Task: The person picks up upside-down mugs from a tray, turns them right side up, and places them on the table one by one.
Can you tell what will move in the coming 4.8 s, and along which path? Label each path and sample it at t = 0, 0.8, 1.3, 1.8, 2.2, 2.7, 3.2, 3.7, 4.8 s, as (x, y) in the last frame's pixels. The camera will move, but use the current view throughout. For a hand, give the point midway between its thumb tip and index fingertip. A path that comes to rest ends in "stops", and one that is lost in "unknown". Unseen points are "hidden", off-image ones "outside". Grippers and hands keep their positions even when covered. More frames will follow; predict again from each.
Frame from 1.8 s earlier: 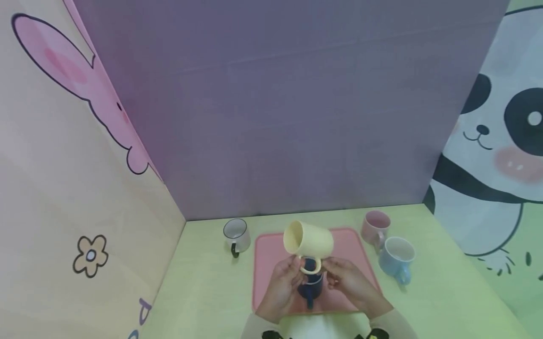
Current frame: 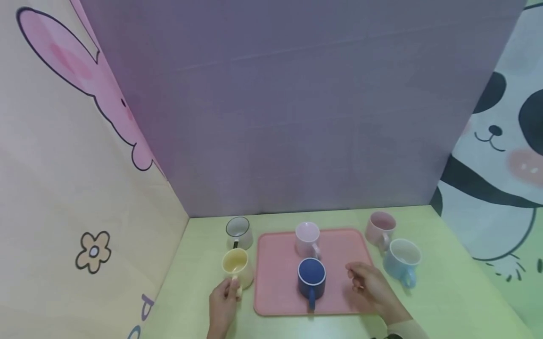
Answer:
tall light pink mug: (307, 239) (307, 239) (307, 239) (307, 239) (307, 239) (308, 239) (310, 240) (316, 235) (326, 228)
left hand: (240, 281) (239, 281) (238, 280) (237, 281) (238, 282) (233, 277) (231, 276) (239, 276) (255, 276)
right hand: (350, 265) (342, 262) (330, 251) (320, 251) (316, 251) (315, 250) (319, 249) (329, 245) (340, 239)

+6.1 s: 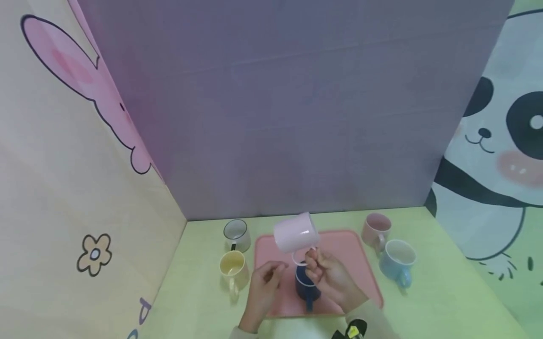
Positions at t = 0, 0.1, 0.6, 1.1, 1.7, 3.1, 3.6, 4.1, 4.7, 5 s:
tall light pink mug: (296, 234) (295, 235) (293, 237) (291, 240) (287, 241) (209, 240) (206, 250) stops
left hand: (287, 265) (289, 264) (293, 262) (290, 265) (282, 263) (211, 252) (210, 258) (212, 262) (209, 266) (210, 267)
right hand: (317, 252) (316, 254) (315, 255) (311, 258) (302, 263) (323, 269) (322, 269) (324, 270) (330, 268) (331, 269)

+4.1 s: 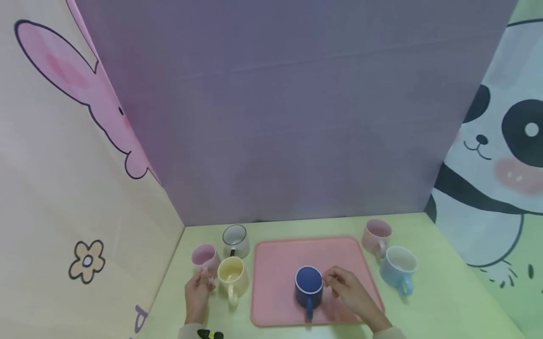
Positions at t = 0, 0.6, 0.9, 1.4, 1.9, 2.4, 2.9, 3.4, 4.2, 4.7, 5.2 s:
dark blue mug: (309, 287) (309, 287) (309, 287) (309, 287) (309, 287) (309, 287) (311, 289) (310, 288) (306, 274) (303, 261) (305, 255)
left hand: (210, 269) (207, 273) (208, 274) (228, 272) (294, 296) (313, 307) (314, 305) (311, 303) (302, 288) (298, 270) (295, 264)
right hand: (325, 278) (330, 275) (331, 277) (324, 293) (325, 294) (331, 292) (335, 285) (336, 276) (333, 269) stops

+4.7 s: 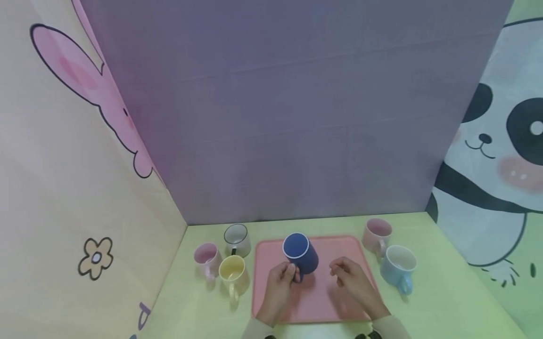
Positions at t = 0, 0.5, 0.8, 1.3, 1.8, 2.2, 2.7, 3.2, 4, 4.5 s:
dark blue mug: (300, 254) (302, 248) (303, 243) (302, 241) (304, 240) (306, 242) (310, 243) (314, 245) (318, 249) (320, 251)
left hand: (298, 268) (295, 261) (293, 257) (289, 254) (291, 254) (293, 256) (296, 258) (300, 261) (307, 268) (313, 271)
right hand: (333, 266) (333, 266) (331, 267) (327, 269) (323, 266) (323, 259) (327, 260) (330, 262) stops

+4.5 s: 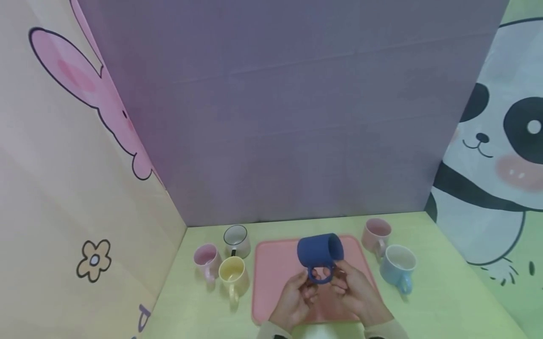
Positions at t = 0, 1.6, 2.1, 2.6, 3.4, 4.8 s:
dark blue mug: (320, 251) (385, 239) (409, 232) (422, 228) (419, 240) hidden
left hand: (312, 271) (304, 271) (300, 271) (298, 274) (295, 280) unknown
right hand: (333, 261) (398, 247) (419, 240) (427, 235) (427, 243) unknown

